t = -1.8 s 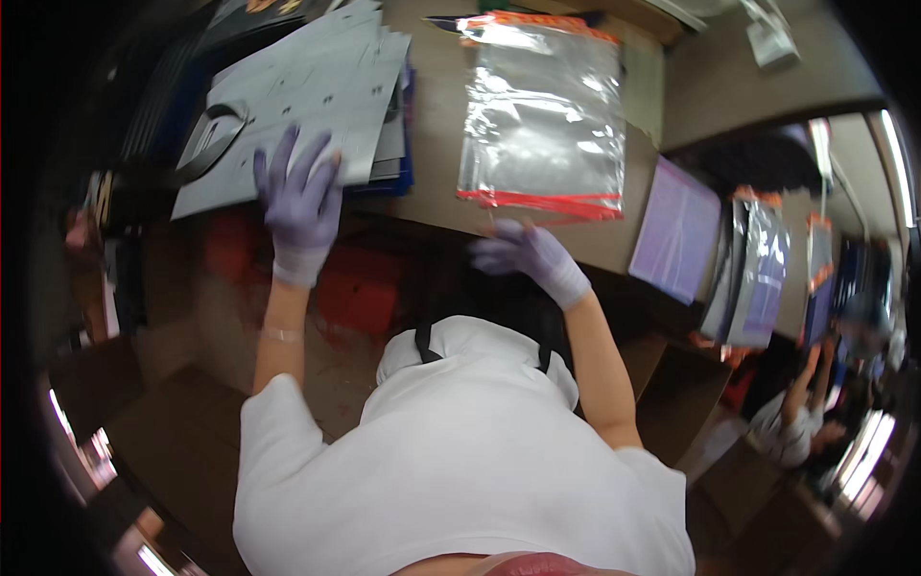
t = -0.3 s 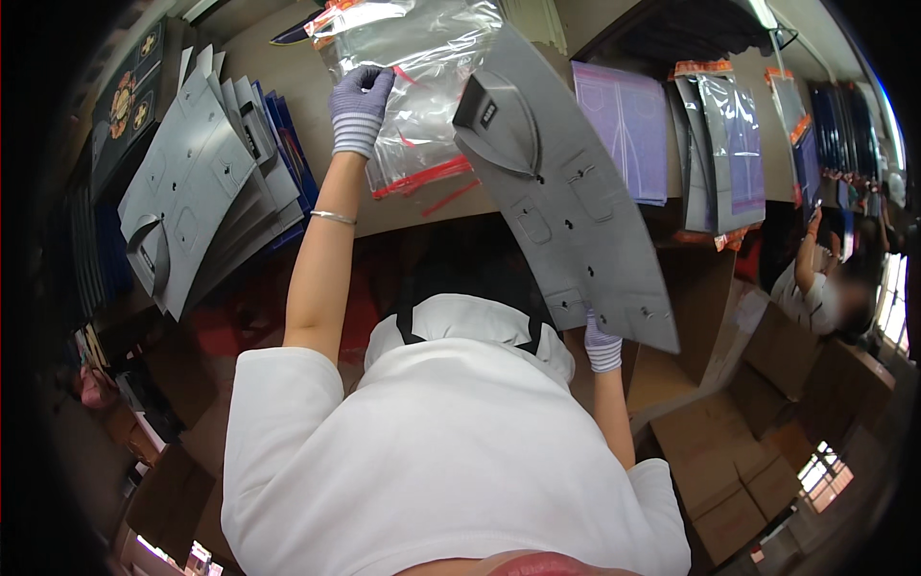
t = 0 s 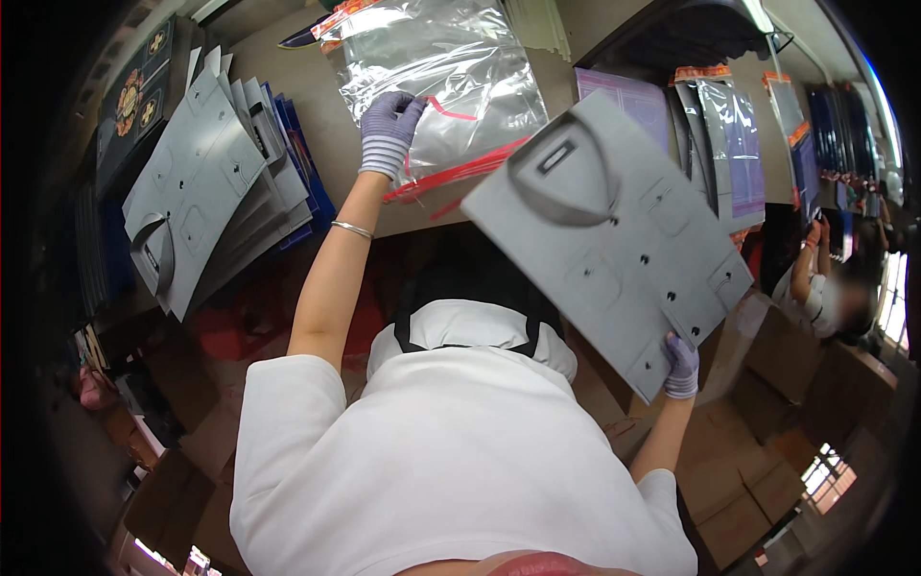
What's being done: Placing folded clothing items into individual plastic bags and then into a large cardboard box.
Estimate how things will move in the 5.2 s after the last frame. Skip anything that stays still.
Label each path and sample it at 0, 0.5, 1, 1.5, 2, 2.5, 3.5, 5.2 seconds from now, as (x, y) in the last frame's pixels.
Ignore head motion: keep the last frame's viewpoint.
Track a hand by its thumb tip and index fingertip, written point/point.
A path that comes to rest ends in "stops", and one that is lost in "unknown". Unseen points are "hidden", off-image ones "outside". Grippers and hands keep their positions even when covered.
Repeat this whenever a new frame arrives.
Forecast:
gray folded paper shirt: (612, 238) (545, 222) (541, 217) (535, 202) (498, 191) (501, 174) (522, 133) (482, 136)
clear plastic bag with orange header: (429, 65) (432, 72) (434, 91) (449, 86) (436, 79) (439, 67) (504, 130) (487, 133)
purple folded paper trousers: (627, 105) (627, 105) (627, 105) (627, 105) (627, 105) (627, 105) hidden (481, 105)
left hand: (423, 100)/(414, 105) (418, 144)/(418, 127) (390, 167)/(389, 160) (423, 176)/(421, 169) (411, 142)/(405, 146) (405, 139)/(403, 136) (428, 249)/(433, 235) (491, 190)/(492, 184)
right hand: (670, 337)/(668, 320) (607, 295)/(606, 275) (601, 290)/(599, 270) (564, 284)/(565, 267) (571, 138)/(568, 141) (547, 83)/(552, 80) (654, 205)/(646, 199) (504, 185)/(500, 177)

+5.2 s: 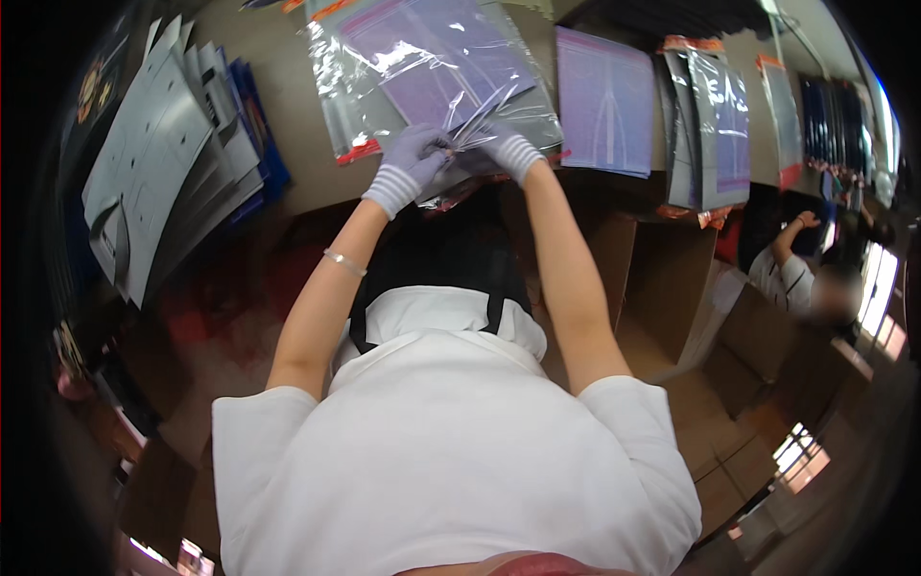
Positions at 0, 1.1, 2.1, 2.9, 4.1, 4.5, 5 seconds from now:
gray folded paper shirt: (436, 94) (414, 117) (479, 58) (711, 116) (702, 118) stops
clear plastic bag with orange header: (436, 86) (411, 113) (476, 45) (711, 109) (701, 112) stops
purple folded paper trousers: (436, 60) (414, 108) (455, 78) hidden hidden hidden hidden
gray folded paper shirt: (144, 166) (144, 166) (144, 166) (144, 166) (467, 109) (653, 154) (630, 141)
clear plastic bag with orange header: (335, 94) (335, 94) (335, 94) (335, 94) (335, 94) (399, 52) (394, 50)
left hand: (446, 152)/(448, 145) (377, 198)/(393, 207) (291, 172)/(318, 154) (286, 173)/(309, 161) (418, 285)/(436, 265) (379, 68)/(374, 44) (407, 128)/(407, 118)
right hand: (462, 146)/(459, 137) (678, 241)/(683, 241) (543, 64)/(549, 44) (687, 129)/(696, 122) (535, 197)/(528, 188) (660, 266)/(675, 253) (637, 261)/(651, 248)

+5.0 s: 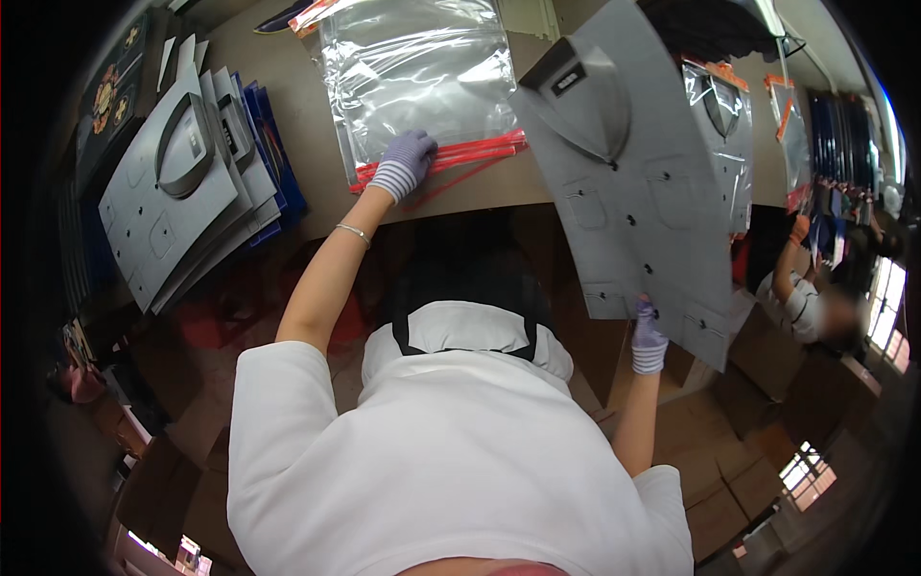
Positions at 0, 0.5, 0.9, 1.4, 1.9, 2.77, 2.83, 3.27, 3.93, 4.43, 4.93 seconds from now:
gray folded paper shirt: (640, 187) (604, 224) (506, 203) (538, 266) (495, 209) (491, 214) (491, 215) (501, 216) (479, 174) (483, 171) (494, 162)
clear plastic bag with orange header: (420, 79) (425, 69) (407, 56) (393, 62) (390, 84) (385, 93) (386, 94) (402, 85) (432, 65) (439, 88) (493, 158)
left hand: (430, 155)/(430, 146) (428, 126)/(426, 129) (372, 78)/(378, 79) (382, 120)/(373, 118) (338, 182)/(329, 169) (333, 192)/(329, 186) (336, 193)/(331, 188) (348, 191)/(342, 187) (373, 132)/(371, 136) (391, 163)/(385, 160) (427, 280)/(427, 282)
right hand: (643, 298)/(657, 285) (623, 336)/(640, 323) (563, 307)/(565, 285) (644, 324)/(645, 303) (576, 270)/(574, 245) (567, 282)/(568, 260) (566, 283)/(567, 262) (558, 297)/(563, 276) (530, 243)/(534, 254) (558, 126)/(561, 121) (566, 257)/(563, 256)

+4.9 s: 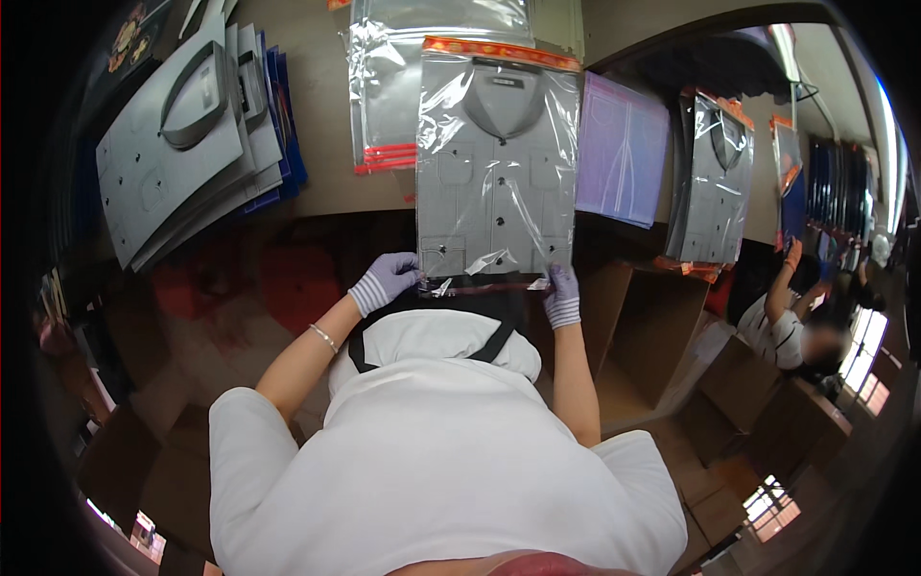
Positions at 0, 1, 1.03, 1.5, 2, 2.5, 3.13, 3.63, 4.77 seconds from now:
gray folded paper shirt: (498, 166) (513, 101) (513, 100) (533, 95) (480, 140) (470, 150) (439, 152) (438, 108) (729, 188)
clear plastic bag with orange header: (498, 161) (512, 95) (513, 95) (537, 92) (480, 137) (469, 148) (438, 149) (439, 104) (731, 184)
purple folded paper trousers: (623, 151) (619, 185) (619, 200) (541, 238) (490, 94) (496, 107) (469, 112) (472, 85) (729, 214)
left hand: (418, 275)/(418, 277) (465, 165)/(469, 158) (461, 165)/(465, 157) (503, 158)/(503, 153) (459, 174)/(459, 170) (411, 212)/(422, 221) (385, 213)/(404, 220) (320, 168)/(350, 150) (336, 172)/(337, 164)
right hand: (559, 267)/(556, 266) (601, 229)/(590, 234) (604, 248)/(596, 247) (530, 313)/(523, 312) (508, 226)/(505, 225) (430, 233)/(428, 219) (581, 320)/(585, 310) (541, 166)/(533, 165) (706, 162)/(705, 161)

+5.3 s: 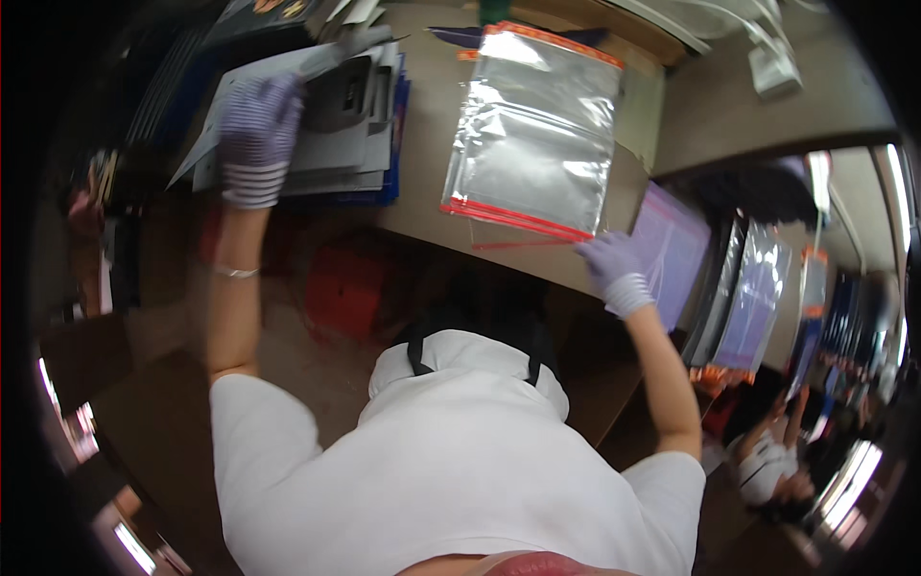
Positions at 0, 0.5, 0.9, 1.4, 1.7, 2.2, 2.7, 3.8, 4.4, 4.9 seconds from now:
gray folded paper shirt: (285, 89) (522, 234) (641, 289) (625, 315) (599, 284) (548, 359) (564, 297) (570, 294) (576, 281) (549, 247)
clear plastic bag with orange header: (535, 132) (535, 132) (535, 146) (541, 131) (552, 115) (551, 130) (547, 130) (551, 144) (561, 143) (542, 118)
left hand: (294, 92)/(296, 75) outside (515, 199)/(516, 196) (522, 184)/(518, 187) (527, 110)/(526, 109) (536, 157)/(520, 148) (476, 176)/(475, 165) (490, 204)/(490, 199) (496, 200)/(497, 195) (491, 161)/(497, 165)
right hand: (596, 260)/(583, 249) (527, 244)/(549, 219) (623, 391)/(624, 380) (598, 410)/(600, 402) (584, 384)/(583, 385) (615, 444)/(617, 432) (587, 387)/(595, 368) (567, 386)/(578, 371) (569, 373)/(574, 358) (616, 284)/(611, 284)

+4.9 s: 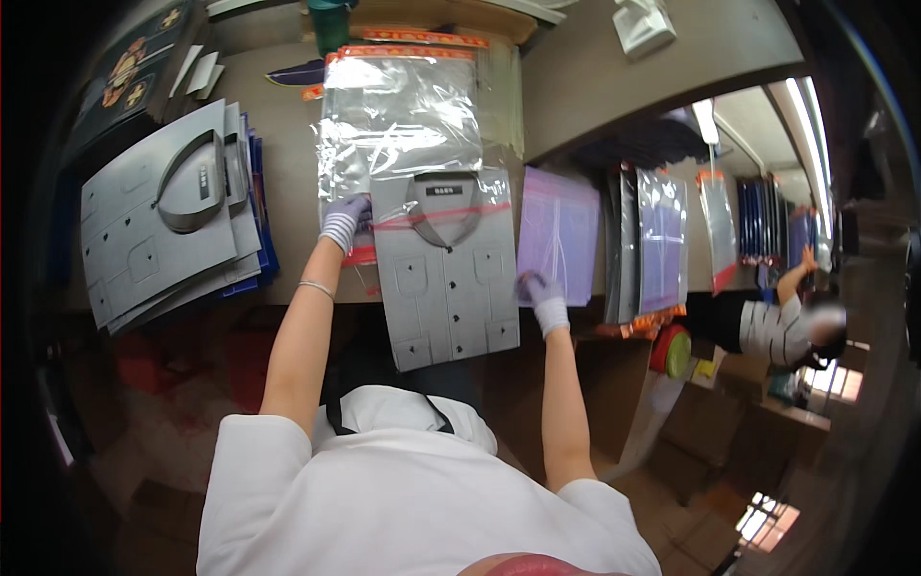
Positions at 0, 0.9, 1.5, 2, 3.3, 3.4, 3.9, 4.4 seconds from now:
gray folded paper shirt: (448, 266) (461, 250) (420, 258) (418, 182) (435, 212) (438, 213) (426, 230) (414, 242)
clear plastic bag with orange header: (410, 137) (450, 198) (419, 251) (419, 179) (436, 205) (439, 209) (426, 228) (414, 240)
purple folded paper trousers: (558, 235) (558, 235) (558, 235) (558, 235) (434, 215) (422, 192) (409, 210) (403, 216)
left hand: (368, 197)/(375, 200) (393, 299)/(385, 294) (365, 311)/(367, 310) (415, 325)/(420, 329) (449, 278)/(449, 272) (445, 279)/(444, 274) (363, 315)/(375, 323) (357, 310)/(361, 312)
right hand: (524, 281)/(519, 282) (528, 293)/(523, 291) (489, 332)/(483, 324) (441, 288)/(432, 265) (458, 293)/(447, 289) (445, 277)/(437, 274) (396, 333)/(396, 320) (479, 328)/(482, 319)

